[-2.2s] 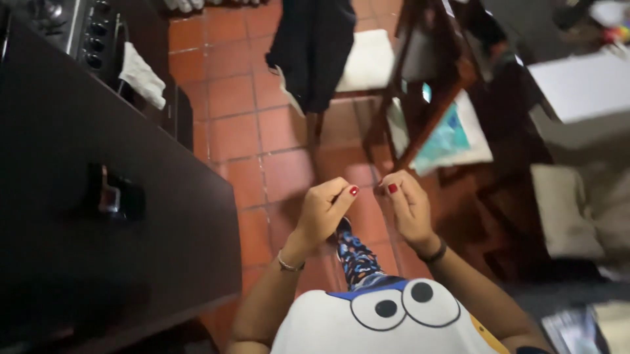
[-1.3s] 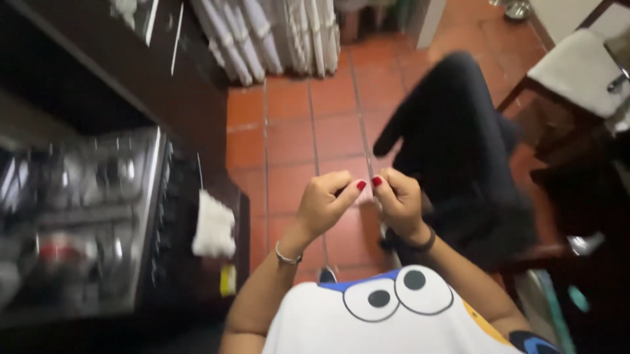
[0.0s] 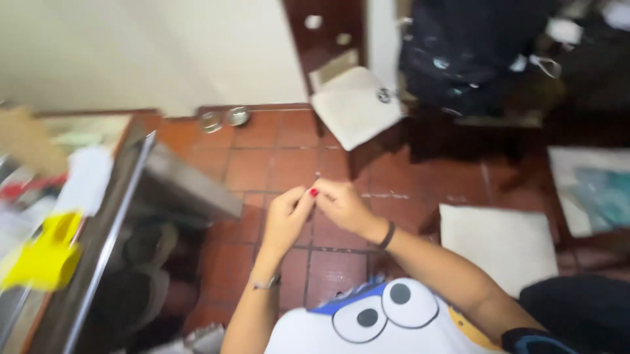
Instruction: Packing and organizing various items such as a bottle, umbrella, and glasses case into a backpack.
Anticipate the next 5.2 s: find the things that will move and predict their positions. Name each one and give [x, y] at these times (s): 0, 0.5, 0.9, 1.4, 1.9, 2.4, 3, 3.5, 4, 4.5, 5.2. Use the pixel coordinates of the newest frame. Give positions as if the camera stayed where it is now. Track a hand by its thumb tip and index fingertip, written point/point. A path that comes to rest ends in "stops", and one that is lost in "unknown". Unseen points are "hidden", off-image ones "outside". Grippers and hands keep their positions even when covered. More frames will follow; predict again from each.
black backpack: [468, 51] [468, 51] [481, 0] outside [474, 10] [481, 5] outside outside outside outside outside
left hand: [310, 187]/[309, 205] [419, 94]/[411, 96] [447, 23]/[446, 25] outside outside outside outside outside [517, 2]/[526, 1] outside outside
right hand: [317, 194]/[314, 195] [466, 77]/[474, 67] [524, 47]/[528, 37] [560, 18]/[574, 6] [521, 66]/[524, 67] [532, 47]/[534, 54] outside outside [531, 48]/[529, 33] [519, 52]/[523, 56] [498, 42]/[496, 42]

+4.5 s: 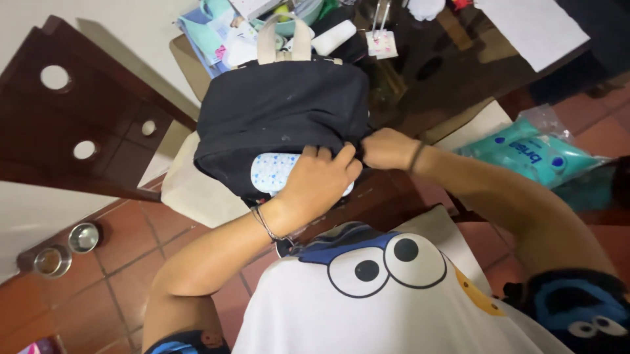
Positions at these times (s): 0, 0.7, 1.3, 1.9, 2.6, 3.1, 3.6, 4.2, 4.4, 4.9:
black backpack: [283, 126] [283, 125] [284, 126] [229, 161] stops
blue patterned glasses case: [290, 174] [279, 173] [277, 176] [182, 173] [220, 118] [237, 102] [255, 94] [251, 98] [242, 101] [247, 104]
small wooden stick: hidden hidden hidden [430, 87] [316, 123] [321, 112] [325, 101] [320, 103] [316, 108] [343, 131]
left hand: [339, 177]/[346, 165] [336, 170]/[344, 155] [329, 183]/[343, 163] [244, 162]/[238, 117] [244, 126]/[248, 95] [242, 89]/[265, 83] [255, 67]/[283, 77] [265, 60]/[284, 67] [256, 67]/[275, 51] [229, 80]/[238, 51]
right hand: [369, 163]/[374, 163] [342, 155]/[340, 150] [352, 151]/[346, 142] [416, 98]/[405, 100] [288, 145]/[294, 103] [308, 113]/[308, 138] [306, 110]/[316, 130] [292, 120]/[292, 115] [287, 123]/[284, 119] [316, 126]/[330, 119]

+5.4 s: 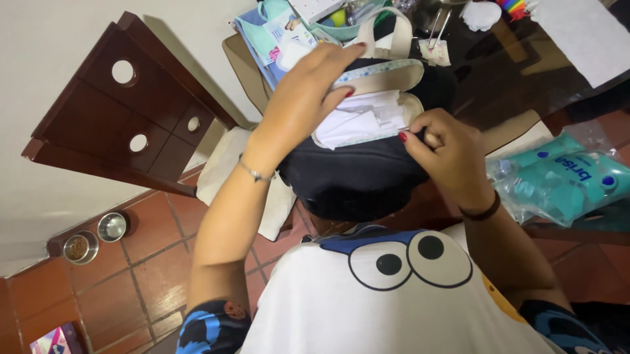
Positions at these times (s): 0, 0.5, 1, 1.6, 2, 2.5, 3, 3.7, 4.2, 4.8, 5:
blue patterned glasses case: [370, 103] [358, 109] [352, 105] stops
small clear spray bottle: hidden [372, 114] [372, 114] [372, 114] [372, 114] [362, 122] [317, 111] [301, 110] [282, 116] [308, 116] [303, 111]
white cleaning cloth: [349, 126] [349, 130] [337, 114] [371, 135] [426, 141] [493, 121] [455, 119] [370, 132] [365, 143] [371, 142] [362, 130]
small wooden stick: [432, 141] [472, 64] [451, 138] stops
left hand: [349, 94]/[365, 53] [336, 128]/[323, 110] [319, 104]/[309, 101] [348, 135]/[332, 123] [346, 178]/[344, 161] [328, 128]/[340, 107] [326, 140]/[324, 110] [350, 135]/[328, 130] [333, 136]/[314, 126] [351, 147]/[330, 138] [349, 135]/[326, 128]
right hand: [406, 137]/[415, 133] [479, 72]/[475, 77] [463, 133]/[459, 132] [376, 140]/[388, 115] [440, 136]/[441, 118] [507, 119]/[508, 97] [472, 119]/[481, 109] [387, 134]/[381, 116] [403, 140]/[391, 139] [421, 143]/[403, 146] [422, 134]/[406, 125]

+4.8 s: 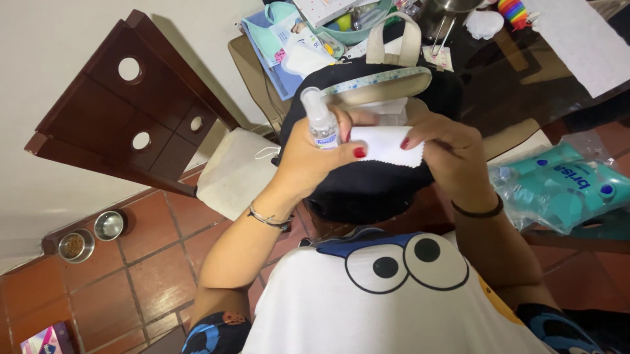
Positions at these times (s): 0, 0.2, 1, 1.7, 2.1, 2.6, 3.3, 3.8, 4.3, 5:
blue patterned glasses case: [374, 98] [374, 98] [374, 98] [374, 98] [374, 98] [374, 98] [374, 98] [374, 98] [374, 98] [361, 111]
small clear spray bottle: [320, 119] [314, 113] [327, 128] [350, 129] [348, 132] [338, 124] [354, 120] [370, 127] [349, 140] [349, 140]
white cleaning cloth: [386, 146] [377, 133] [366, 128] [375, 135] [375, 135] [375, 135] [375, 135] hidden hidden hidden
white cleaning cloth: [384, 111] [384, 111] [386, 109] [387, 108] [388, 105] [518, 72] [456, 124] hidden hidden hidden
left hand: [362, 151]/[341, 141] [359, 139]/[337, 131] [351, 162]/[358, 128] [349, 159]/[349, 131] [346, 162]/[347, 133] [339, 153]/[334, 120] [341, 149]/[340, 107] [350, 147]/[359, 113] [330, 143]/[321, 133] [330, 153]/[277, 92]
right hand: [429, 149]/[411, 151] [430, 139]/[415, 130] [390, 125]/[387, 113] [397, 124]/[394, 97] [404, 106]/[413, 98] [520, 80]/[546, 71] [465, 92]/[483, 70] [401, 131]/[397, 112] [441, 99]/[443, 86] [407, 84]/[411, 71]

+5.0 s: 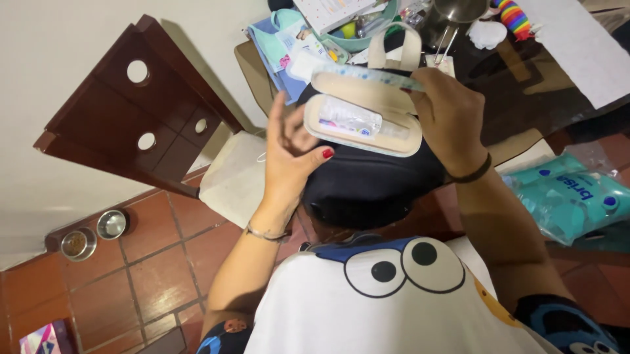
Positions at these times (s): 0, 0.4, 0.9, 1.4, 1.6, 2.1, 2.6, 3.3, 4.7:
blue patterned glasses case: [365, 110] [351, 119] [361, 145] [366, 135] [379, 138] [393, 149] [386, 141] [388, 133] [381, 138]
small clear spray bottle: [359, 121] [359, 121] [359, 121] [359, 121] [359, 121] [359, 121] [359, 121] [373, 147] hidden
left hand: [335, 153]/[285, 94] [328, 155]/[327, 122] [351, 163]/[342, 127] [360, 155]/[349, 117] [360, 148]/[355, 119] [366, 151]/[370, 120] [364, 159]/[366, 127] [371, 162]/[362, 126] [365, 149]/[363, 119]
right hand: [410, 89]/[414, 77] [400, 103]/[397, 84] [398, 159]/[377, 126] [390, 167]/[384, 113] [401, 182]/[388, 108] [412, 155]/[412, 120] [414, 134]/[424, 116] [387, 155]/[369, 119] [403, 163]/[404, 120]

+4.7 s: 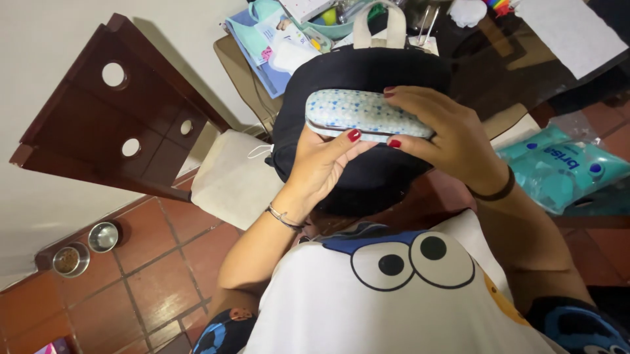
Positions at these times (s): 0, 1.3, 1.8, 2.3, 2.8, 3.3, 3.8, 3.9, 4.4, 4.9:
black backpack: [359, 132] [359, 132] [359, 132] [359, 132] [359, 132] [359, 132] [348, 122] [348, 122] [353, 126] [352, 129]
blue patterned glasses case: [369, 115] [374, 106] [384, 111] [378, 124] [390, 108] [530, 93] [488, 117] [480, 127] [470, 129] [465, 134]
small clear spray bottle: hidden [399, 92] [553, 38] [450, 75] [505, 74] outside [552, 124] [540, 136] [529, 125] [517, 133]
left hand: [354, 132]/[349, 102] [354, 140]/[351, 107] [354, 141]/[355, 109] [365, 151]/[359, 106] [382, 140]/[361, 88] [465, 183]/[468, 151] [450, 200]/[453, 170] [450, 203]/[454, 172] [459, 203]/[454, 167] [457, 200]/[452, 167]
right hand: [393, 143]/[391, 98] [392, 115]/[405, 80] [478, 79]/[483, 78] [431, 127]/[435, 116] [458, 111]/[452, 100] [592, 100]/[615, 100] [507, 128]/[513, 102] [503, 139]/[506, 118] [504, 139]/[480, 114] [496, 137]/[469, 123]

